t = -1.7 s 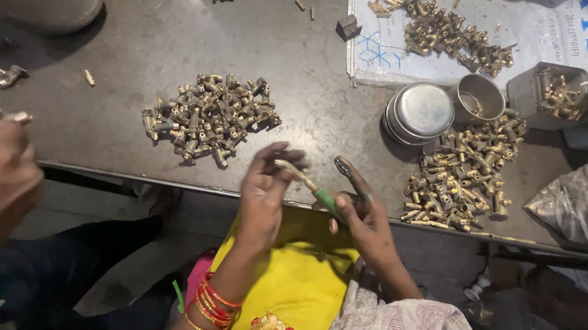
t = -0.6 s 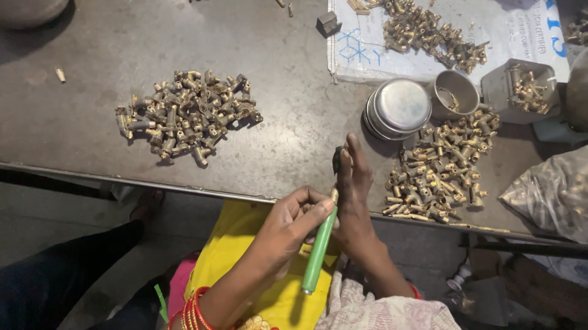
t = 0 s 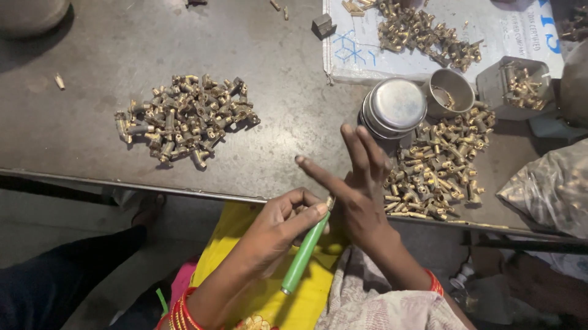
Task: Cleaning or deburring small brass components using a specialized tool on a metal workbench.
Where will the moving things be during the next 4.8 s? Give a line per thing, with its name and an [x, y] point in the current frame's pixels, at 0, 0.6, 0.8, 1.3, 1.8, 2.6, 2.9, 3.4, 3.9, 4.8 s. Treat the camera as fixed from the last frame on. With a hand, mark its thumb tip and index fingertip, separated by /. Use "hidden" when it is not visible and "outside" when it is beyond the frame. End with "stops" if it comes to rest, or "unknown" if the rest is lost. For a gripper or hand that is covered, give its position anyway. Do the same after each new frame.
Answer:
green-handled tool: [307, 248] [314, 199] [308, 205] [317, 199] [317, 195] [320, 192] [319, 205] [355, 170] [324, 181] [327, 191]
small brass valve fitting: hidden [276, 180] [265, 164] [297, 166] [296, 167] [289, 166] [293, 190] hidden hidden hidden
small brass valve fitting: hidden hidden hidden hidden hidden hidden hidden [265, 127] [306, 161] [280, 193]
left hand: [321, 209]/[323, 213] [304, 174]/[295, 173] [249, 139]/[268, 139] [290, 157]/[296, 144] [295, 167]/[300, 145] [289, 166]/[293, 146] [286, 178]/[293, 167] [260, 129]/[266, 118] [293, 162]/[303, 150] [279, 199]/[290, 173]
right hand: [309, 185]/[302, 159] [319, 203]/[317, 185] [320, 208]/[331, 167] [322, 203]/[339, 157] [323, 197]/[339, 153] [318, 203]/[336, 154] [325, 212]/[327, 169] [357, 180]/[378, 141] [333, 186]/[345, 144] [333, 199]/[354, 157]

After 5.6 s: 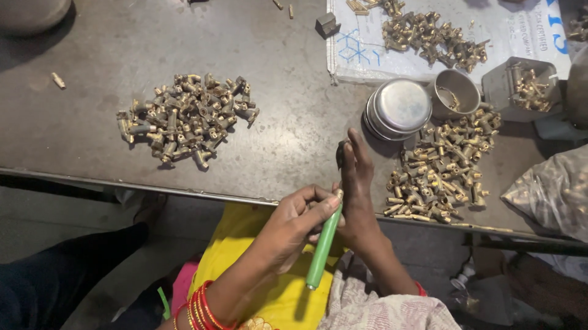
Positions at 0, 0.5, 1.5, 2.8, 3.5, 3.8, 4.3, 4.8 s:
green-handled tool: [324, 242] [318, 243] [315, 204] [322, 203] [327, 193] [315, 199] [373, 159] [322, 172]
small brass valve fitting: hidden hidden [275, 172] [301, 172] [294, 169] [293, 177] hidden hidden
small brass valve fitting: [249, 114] [249, 114] [249, 114] [249, 114] [249, 114] [249, 114] [248, 115] [300, 150]
left hand: [333, 200]/[336, 203] [330, 200]/[337, 204] [267, 141]/[283, 147] [294, 170]/[298, 149] [291, 166]/[296, 146] [288, 174]/[292, 159] [244, 113]/[240, 101] [292, 148]/[288, 137]
right hand: [311, 199]/[348, 139] [304, 208]/[326, 151] [324, 212]/[340, 166] [337, 203]/[318, 209] [325, 203]/[343, 160] [318, 204]/[330, 164] [379, 165]/[405, 128] [328, 185]/[344, 142]

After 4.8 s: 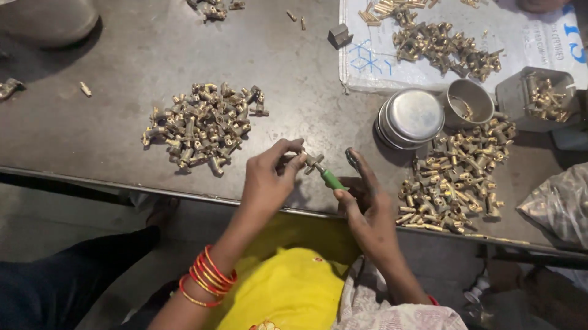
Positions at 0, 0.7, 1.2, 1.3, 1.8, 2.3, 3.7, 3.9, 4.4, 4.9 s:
green-handled tool: [333, 182] [327, 194] [328, 204] [328, 208] [330, 246] [326, 251] [328, 207] [332, 194] [336, 214] [328, 198]
small brass valve fitting: [311, 160] [303, 173] [300, 199] [301, 203] hidden hidden [306, 177] [308, 171] [264, 143] [307, 178]
left hand: [302, 157]/[299, 145] [307, 173]/[303, 149] [315, 200]/[321, 183] [322, 198]/[325, 183] [340, 207]/[343, 211] [339, 210]/[341, 213] [299, 170]/[306, 151] [305, 171]/[310, 148] [267, 150]/[261, 122] [307, 178]/[311, 159]
right hand: [339, 194]/[355, 151] [335, 204]/[345, 163] [334, 212]/[353, 165] [334, 217]/[347, 167] [323, 200]/[355, 155] [332, 188]/[323, 166] [337, 209]/[348, 166] [337, 203]/[353, 164] [350, 207]/[339, 176] [332, 210]/[347, 165]

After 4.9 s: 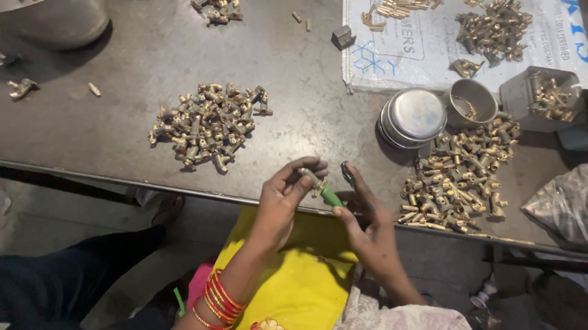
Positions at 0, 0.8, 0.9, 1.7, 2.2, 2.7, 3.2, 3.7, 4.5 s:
green-handled tool: [333, 199] [350, 182] [336, 184] [324, 193] [330, 197] [333, 229] [333, 237] [325, 243] [328, 204]
small brass valve fitting: hidden [269, 135] [286, 140] [305, 174] [299, 188] [316, 197] hidden hidden [290, 173]
left hand: [312, 178]/[316, 161] [264, 127]/[262, 122] [283, 135]/[277, 133] [308, 171]/[307, 146] [306, 191]/[310, 173] [336, 191]/[339, 189] [341, 198]/[344, 200] [341, 200]/[343, 203] [279, 146]/[297, 151]
right hand: [336, 211]/[352, 166] [356, 192]/[370, 156] [343, 194]/[357, 156] [327, 202]/[348, 159] [338, 208]/[361, 160] [341, 206]/[350, 152] [313, 212]/[356, 138] [321, 189]/[322, 159] [336, 214]/[356, 167]

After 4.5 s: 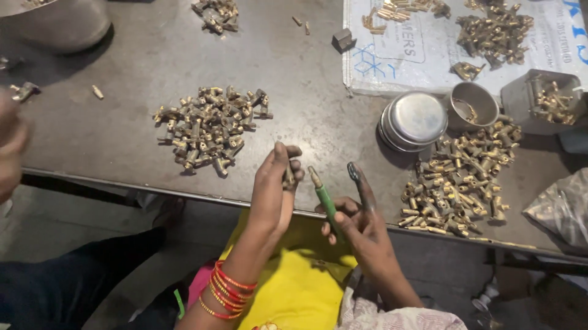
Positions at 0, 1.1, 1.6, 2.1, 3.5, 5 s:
green-handled tool: [328, 205] [336, 206] [336, 196] [332, 196] [338, 180] [334, 235]
small brass valve fitting: [289, 174] [315, 173] [291, 151] [314, 175] hidden hidden
small brass valve fitting: hidden hidden hidden hidden [323, 160] [319, 202]
left hand: [278, 148]/[296, 152] [310, 168]/[319, 156] [284, 149]/[288, 131] [309, 170]/[314, 157] [321, 166]/[318, 145] [340, 199]/[342, 197]
right hand: [336, 215]/[356, 168] [348, 199]/[330, 201] [344, 205]/[360, 160] [336, 207]/[353, 164] [344, 192]/[363, 151] [344, 201]/[357, 151]

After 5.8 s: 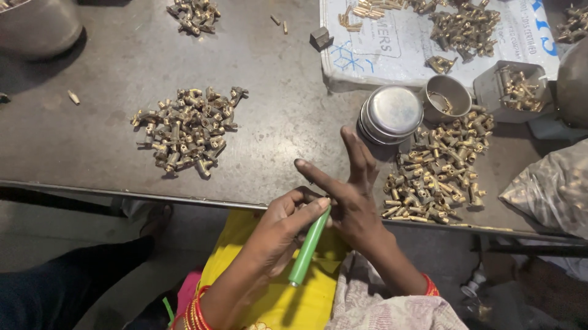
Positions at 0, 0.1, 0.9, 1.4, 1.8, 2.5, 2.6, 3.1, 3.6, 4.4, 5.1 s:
green-handled tool: [309, 243] [308, 244] [311, 205] [317, 193] [323, 210] [312, 191] [322, 207] [329, 208] [319, 195] [351, 168] [314, 184]
small brass valve fitting: hidden hidden [271, 168] [299, 175] [296, 176] [293, 172] [297, 175] [245, 143] [296, 177] hidden hidden
left hand: [322, 200]/[325, 203] [322, 205]/[324, 206] [254, 142]/[276, 145] [288, 159]/[295, 155] [285, 168]/[293, 153] [296, 170]/[301, 150] [299, 173]/[306, 156] [241, 141]/[240, 121] [295, 173]/[300, 157] [223, 116]/[222, 103] [292, 157]/[288, 158]
right hand: [303, 196]/[302, 164] [306, 187]/[300, 161] [319, 217]/[329, 180] [320, 202]/[344, 157] [329, 201]/[331, 170] [319, 198]/[334, 155] [327, 198]/[326, 169] [336, 201]/[320, 203] [324, 203]/[349, 155] [359, 176]/[389, 151] [321, 189]/[339, 151]

